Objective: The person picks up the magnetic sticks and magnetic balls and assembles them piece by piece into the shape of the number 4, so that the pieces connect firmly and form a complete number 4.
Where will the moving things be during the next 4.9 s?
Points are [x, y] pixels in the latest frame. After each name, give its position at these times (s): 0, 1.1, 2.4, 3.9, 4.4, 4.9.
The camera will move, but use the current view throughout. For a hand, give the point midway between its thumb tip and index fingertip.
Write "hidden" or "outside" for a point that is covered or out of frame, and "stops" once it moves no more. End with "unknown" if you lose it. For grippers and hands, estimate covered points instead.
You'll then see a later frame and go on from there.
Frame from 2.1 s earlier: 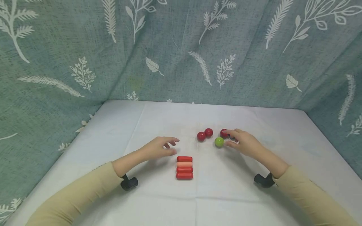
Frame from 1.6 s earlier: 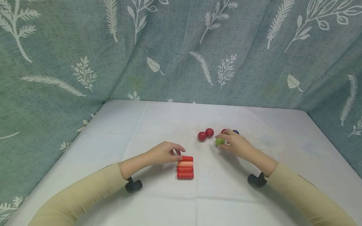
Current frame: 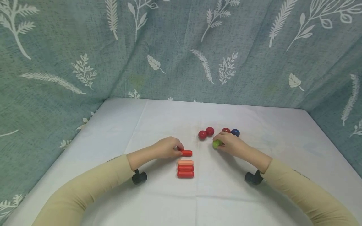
green magnetic ball: [217, 144] [203, 148] [196, 146] [187, 140] [187, 140] [186, 135]
red magnetic stick: [186, 153] [190, 148] [187, 147] [180, 151] [182, 151] [184, 145]
left hand: [176, 153] [180, 148] [176, 147] [180, 140] [181, 138] [180, 134]
right hand: [208, 146] [195, 149] [188, 145] [182, 140] [193, 129] [196, 134]

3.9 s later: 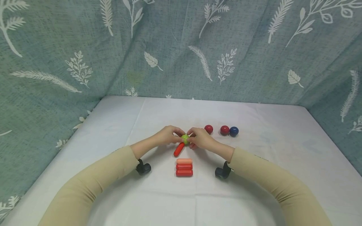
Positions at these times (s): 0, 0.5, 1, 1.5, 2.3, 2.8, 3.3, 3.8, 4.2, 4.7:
green magnetic ball: [186, 139] [185, 139] [184, 133] [184, 131] [185, 128] stops
red magnetic stick: [179, 149] [180, 149] [182, 144] [184, 141] [185, 137] stops
red magnetic ball: [201, 133] [201, 133] [201, 133] [197, 138] [188, 147] [185, 148] stops
left hand: [179, 138] [179, 136] [178, 132] [178, 129] [179, 126] [179, 126] [180, 125] [179, 125] [176, 126] [176, 141]
right hand: [180, 138] [191, 127] [194, 132] [189, 138] [181, 149] stops

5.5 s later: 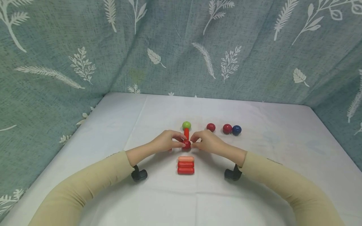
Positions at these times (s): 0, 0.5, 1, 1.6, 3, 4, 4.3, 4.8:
peach magnetic stick: [186, 159] [186, 159] [185, 158] [196, 155] [198, 145] stops
right hand: [184, 145] [184, 157] [182, 159] [192, 158] [192, 148] [207, 127] [204, 127] [203, 129]

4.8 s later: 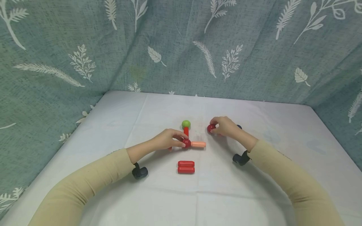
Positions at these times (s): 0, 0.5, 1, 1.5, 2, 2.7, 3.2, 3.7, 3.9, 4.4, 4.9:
red magnetic ball: [212, 129] [212, 144] [211, 146] [210, 145] [210, 144] [211, 145] [210, 145] [209, 141] [207, 143] stops
red magnetic stick: [186, 164] [186, 164] [186, 164] [186, 164] [186, 164] [186, 164] [186, 164] [186, 164] [186, 164] [185, 164] [200, 163]
right hand: [204, 129] [205, 144] [204, 147] [204, 146] [203, 145] [204, 146] [207, 139] [189, 157] [183, 160] [180, 163] [193, 164]

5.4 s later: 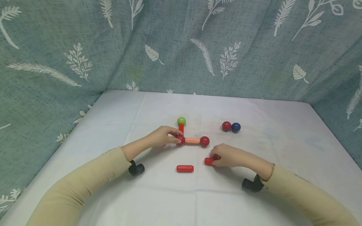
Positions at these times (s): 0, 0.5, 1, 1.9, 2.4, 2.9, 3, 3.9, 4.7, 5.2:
red magnetic stick: [211, 161] [210, 130] [206, 129] stops
left hand: [175, 139] [176, 139] [175, 139] [175, 139] [175, 138] [183, 135] [189, 137] [197, 141] stops
right hand: [205, 163] [202, 130] [199, 128] [199, 130] [199, 131] [200, 135] [200, 135] [200, 134] [196, 131] [198, 131]

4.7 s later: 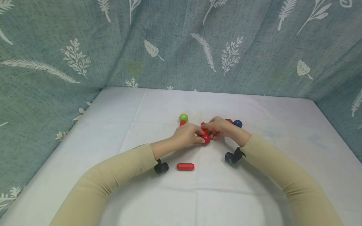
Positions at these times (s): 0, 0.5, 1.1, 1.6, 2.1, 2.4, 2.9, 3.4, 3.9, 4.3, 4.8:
red magnetic ball: [229, 121] [229, 121] [228, 122] [227, 123] [225, 122] [214, 118] [207, 119] stops
right hand: [197, 129] [198, 129] [203, 125] [218, 122] [215, 121] [206, 116] [199, 117] [198, 118] [197, 117] [202, 114] [201, 118]

